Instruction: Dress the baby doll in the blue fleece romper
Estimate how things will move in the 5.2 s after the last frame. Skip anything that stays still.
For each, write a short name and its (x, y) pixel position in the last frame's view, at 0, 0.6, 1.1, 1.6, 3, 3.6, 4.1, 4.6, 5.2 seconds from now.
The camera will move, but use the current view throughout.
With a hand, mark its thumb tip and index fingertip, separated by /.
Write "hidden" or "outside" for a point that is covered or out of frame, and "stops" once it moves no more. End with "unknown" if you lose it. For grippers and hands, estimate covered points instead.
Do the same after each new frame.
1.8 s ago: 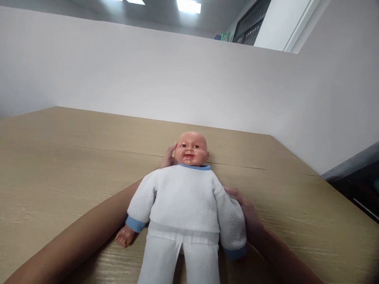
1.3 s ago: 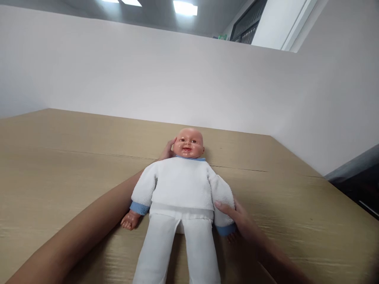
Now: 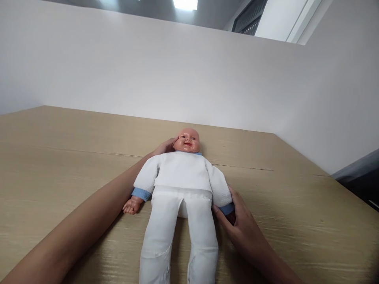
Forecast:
blue fleece romper: hidden hidden hidden hidden outside outside hidden outside (199, 256)

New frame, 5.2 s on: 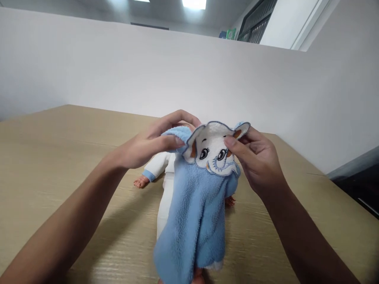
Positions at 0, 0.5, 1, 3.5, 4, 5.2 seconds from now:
blue fleece romper: (198, 199) (197, 199) (189, 205) (202, 196) (188, 252) (186, 243)
left hand: (184, 141)/(196, 131) (196, 154)/(199, 150) (197, 161)/(206, 152) (171, 208)/(160, 210) outside/(174, 246) (167, 241)/(172, 209)
right hand: (224, 136)/(228, 140) (227, 142)/(244, 139) (226, 190)/(216, 169) (232, 231)/(196, 200) (193, 251)/(196, 252) (187, 235)/(201, 238)

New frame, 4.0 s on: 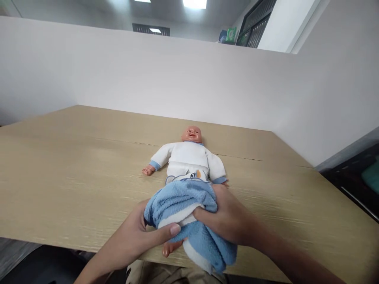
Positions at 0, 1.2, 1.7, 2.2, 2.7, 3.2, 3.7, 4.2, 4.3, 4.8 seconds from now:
blue fleece romper: (188, 215) (187, 209) (182, 219) (183, 219) (182, 200) (184, 199) (191, 202) (196, 200) (197, 201) (194, 198)
left hand: (177, 231)/(178, 211) (173, 208)/(176, 188) (170, 217)/(172, 215) (169, 218)/(170, 203) (163, 196)/(160, 185) (162, 193)/(166, 176) (190, 184)/(191, 171) (200, 189)/(199, 185) (199, 194)/(201, 188) (195, 192)/(196, 190)
right hand: (192, 209)/(194, 209) (188, 202)/(198, 203) (184, 213)/(183, 209) (186, 216)/(182, 199) (187, 205)/(185, 196) (192, 201)/(189, 182) (203, 185)/(205, 180) (209, 195)/(204, 192) (213, 184)/(207, 183) (215, 197)/(207, 199)

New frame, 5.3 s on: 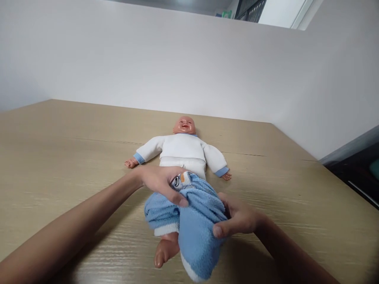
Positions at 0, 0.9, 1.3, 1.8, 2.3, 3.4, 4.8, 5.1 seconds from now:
baby doll in white outfit: (183, 157) (183, 157) (183, 157) (183, 157) (183, 157) (183, 157) (181, 166) (181, 168)
blue fleece romper: (188, 215) (190, 203) (190, 205) (190, 233) (188, 239) (181, 214) (177, 188) (180, 189)
left hand: (183, 215)/(195, 205) (176, 229)/(191, 215) (194, 215)/(203, 202) (187, 232)/(195, 209) (185, 235)/(200, 203) (165, 215)/(169, 195) (163, 153)/(165, 157) (164, 160)/(161, 165)
right hand: (214, 227)/(206, 220) (218, 213)/(216, 215) (205, 190)/(201, 183) (204, 243)/(208, 237) unknown

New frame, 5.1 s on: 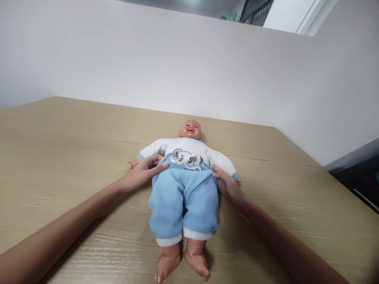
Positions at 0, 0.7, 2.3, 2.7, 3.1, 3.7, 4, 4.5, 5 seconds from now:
left hand: (169, 164)/(165, 168) (169, 160)/(164, 165) (161, 162)/(160, 164) (165, 160)/(162, 165) (165, 155)/(169, 156) (167, 158)/(171, 156) (168, 162)/(164, 165) (166, 157)/(171, 154) (165, 156)/(168, 157)
right hand: (210, 172)/(209, 175) (204, 159)/(202, 164) (215, 169)/(216, 170) (208, 168)/(211, 169) (211, 162)/(205, 160) (211, 162)/(208, 161) (211, 163)/(209, 161) (212, 162)/(207, 159) (212, 163)/(212, 167)

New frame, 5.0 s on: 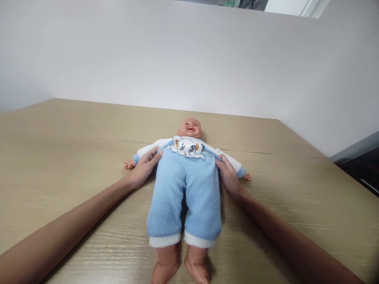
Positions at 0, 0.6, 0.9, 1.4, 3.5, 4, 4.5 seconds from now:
left hand: (165, 152)/(168, 154) (157, 145)/(158, 147) stops
right hand: (213, 158)/(214, 162) (210, 139)/(212, 149) (184, 127)/(183, 130) (152, 151)/(152, 153) (170, 142)/(173, 141) (172, 141)/(175, 140) (178, 144)/(181, 145)

